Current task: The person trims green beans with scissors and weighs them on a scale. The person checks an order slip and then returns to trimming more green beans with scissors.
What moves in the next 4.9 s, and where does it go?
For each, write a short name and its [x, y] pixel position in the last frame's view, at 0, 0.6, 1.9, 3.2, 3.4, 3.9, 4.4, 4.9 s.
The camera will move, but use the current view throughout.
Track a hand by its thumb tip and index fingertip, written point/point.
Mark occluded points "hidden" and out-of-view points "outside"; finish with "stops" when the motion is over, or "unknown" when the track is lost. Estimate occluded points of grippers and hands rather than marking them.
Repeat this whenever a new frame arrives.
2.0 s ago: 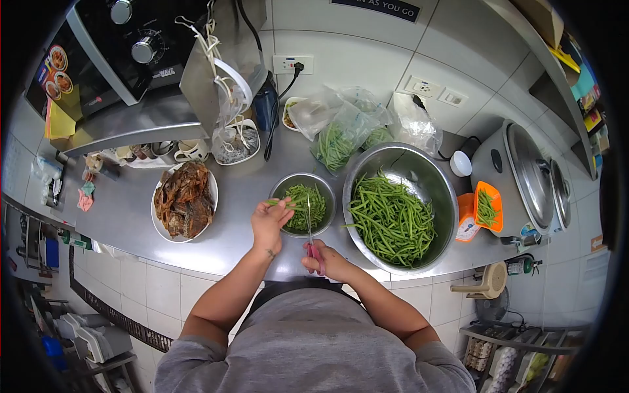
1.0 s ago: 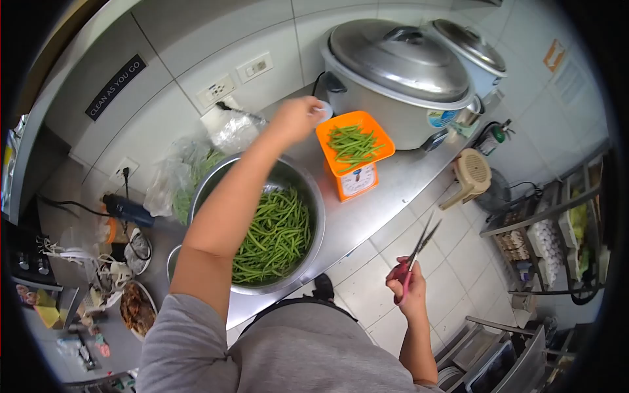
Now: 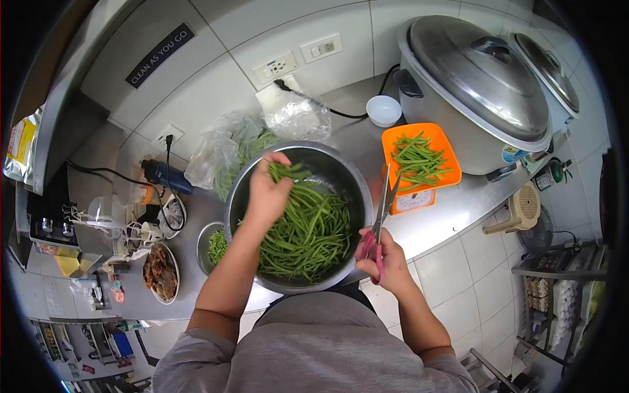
pink-handled scissors: [384, 251] [383, 252] [348, 237] [274, 217] [270, 214] [257, 197] [188, 217] [180, 253]
handful of green beans: [287, 172] hidden [297, 217] [244, 235] [246, 236] [246, 227] [196, 242] [191, 278]
left hand: [287, 180]/[287, 164] [300, 250]/[312, 211] [287, 216]/[275, 196] [243, 244]/[252, 236] [240, 233]/[253, 234] [241, 241]/[244, 242] [199, 263]/[206, 260] [185, 285]/[198, 281]

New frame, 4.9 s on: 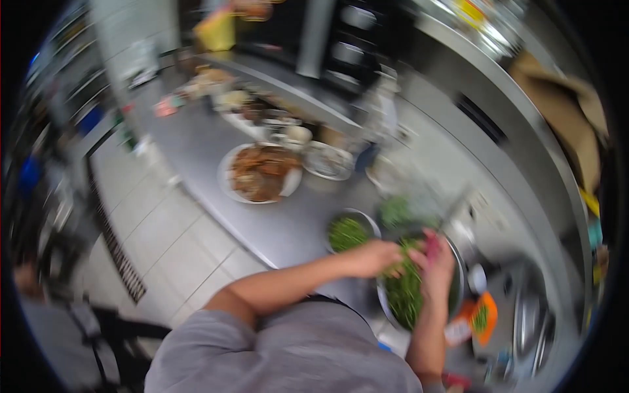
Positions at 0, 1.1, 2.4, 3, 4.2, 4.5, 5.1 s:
pink-handled scissors: [432, 244] [345, 273] [335, 310] [387, 391] hidden hidden hidden
handful of green beans: [405, 257] [330, 244] [386, 226] [484, 295] hidden hidden hidden
left hand: [401, 257]/[402, 263] [349, 244]/[344, 253] [391, 218]/[395, 217] [481, 300]/[482, 296] [196, 327]/[194, 317] [151, 291]/[149, 297] [121, 245]/[135, 250]
right hand: [409, 254]/[426, 233] [331, 291]/[338, 279] [316, 313]/[332, 312] outside/[377, 392] [306, 318]/[316, 310] [229, 273]/[233, 266] [128, 161]/[130, 162]

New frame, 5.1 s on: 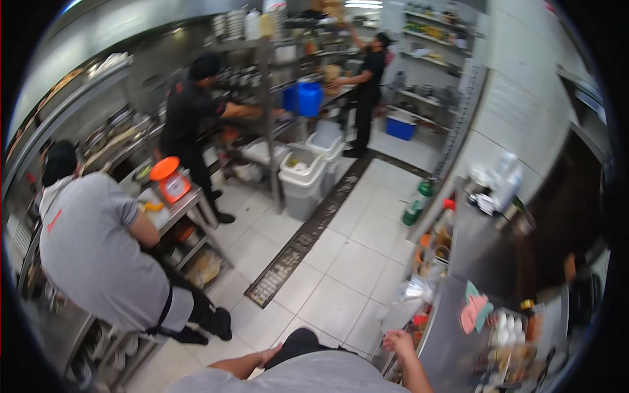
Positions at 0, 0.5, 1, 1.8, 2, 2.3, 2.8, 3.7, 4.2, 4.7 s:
left hand: [281, 345]/[284, 359] [301, 276]/[306, 289] [326, 225]/[328, 230] [335, 152]/[334, 156] [344, 136]/[343, 139] [369, 127]/[367, 129] [411, 136]/[410, 138] [418, 205]/[418, 208] [432, 230]/[431, 237] [463, 317]/[473, 321]
right hand: [387, 335]/[387, 332] [381, 272]/[381, 271] [400, 207]/[400, 208] [397, 164]/[398, 167] [403, 163]/[404, 166] [415, 99]/[417, 100] [418, 120]/[422, 124] [360, 168]/[358, 170] [358, 197]/[355, 200] [323, 241]/[321, 241]

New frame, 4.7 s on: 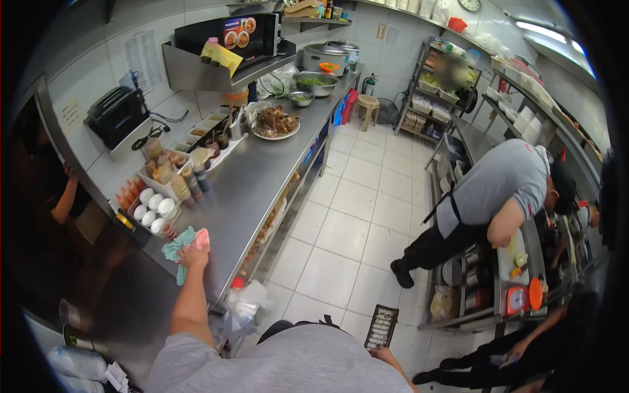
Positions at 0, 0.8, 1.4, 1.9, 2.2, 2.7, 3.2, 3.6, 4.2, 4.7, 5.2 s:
single green bean: hidden hidden [359, 108] [363, 101] [366, 97] [370, 90] [343, 68] [334, 68] [332, 64] [328, 66] [327, 66]
pink cloth: [200, 241] hidden hidden hidden hidden hidden [240, 182] stops
mint green cloth: [179, 249] hidden hidden hidden hidden hidden [227, 178] stops
left hand: [207, 245]/[195, 238] [348, 132]/[348, 131] [341, 103]/[343, 96] unknown
right hand: [368, 352]/[369, 352] [386, 241]/[389, 245] [369, 167]/[369, 170] unknown

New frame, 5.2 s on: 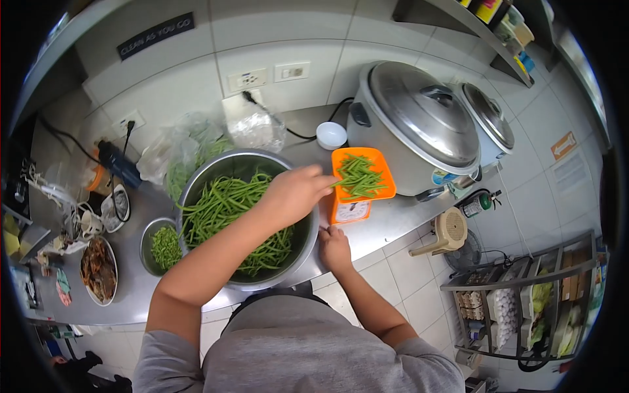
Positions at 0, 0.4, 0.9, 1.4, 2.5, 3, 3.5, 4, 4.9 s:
pink-handled scissors: [323, 231] [323, 231] [323, 231] [319, 237] [266, 194] [257, 177] [263, 182] [247, 202] [210, 194]
bundle of green beans: hidden hidden hidden hidden [237, 194] [231, 216] [247, 220] [243, 231] [201, 238]
left hand: [326, 195]/[330, 182] [367, 188]/[377, 151] [261, 170]/[246, 151] [253, 213]/[251, 194] [243, 205]/[240, 196] [238, 224]/[247, 214] [246, 230]/[251, 221] [245, 233]/[246, 203] [188, 239]/[200, 228]
right hand: [320, 239]/[323, 229] [331, 245]/[335, 230] [319, 249]/[330, 228] [322, 244]/[325, 239] [248, 229]/[264, 187] [249, 207]/[252, 179] [254, 203]/[259, 177] [245, 227]/[248, 203] [195, 225]/[198, 195]

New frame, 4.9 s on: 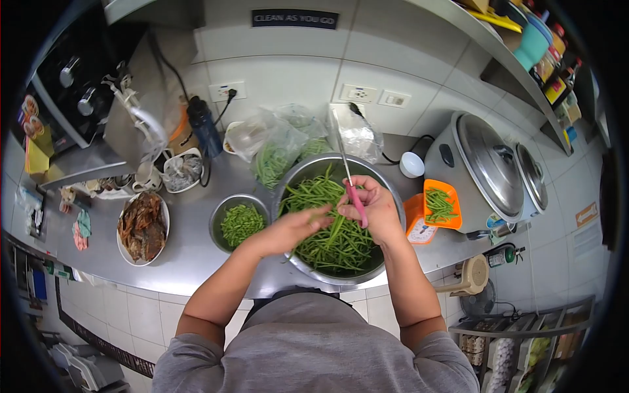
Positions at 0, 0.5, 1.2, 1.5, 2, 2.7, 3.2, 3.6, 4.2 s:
pink-handled scissors: [351, 187] [258, 249] [251, 263] [245, 257] [243, 259] [231, 256] [239, 257] [228, 259] [231, 262]
bundle of green beans: [337, 224] [212, 256] [215, 244] [214, 237] [205, 247] [204, 209] [211, 224] [210, 218] [211, 213]
left hand: [317, 223]/[326, 215] [223, 247]/[232, 247] [228, 245]/[235, 248] [225, 234]/[233, 237] [218, 249]/[224, 253] [195, 202]/[198, 199] [211, 216]/[212, 214] [214, 214]/[216, 212] [208, 206]/[212, 203]
right hand: [337, 210]/[343, 185] [241, 273]/[256, 250] [241, 283]/[255, 273] [236, 271]/[245, 272] [233, 275]/[244, 271] [215, 273]/[231, 268] [222, 269]/[235, 271] [214, 270]/[228, 276] [213, 277]/[230, 278]

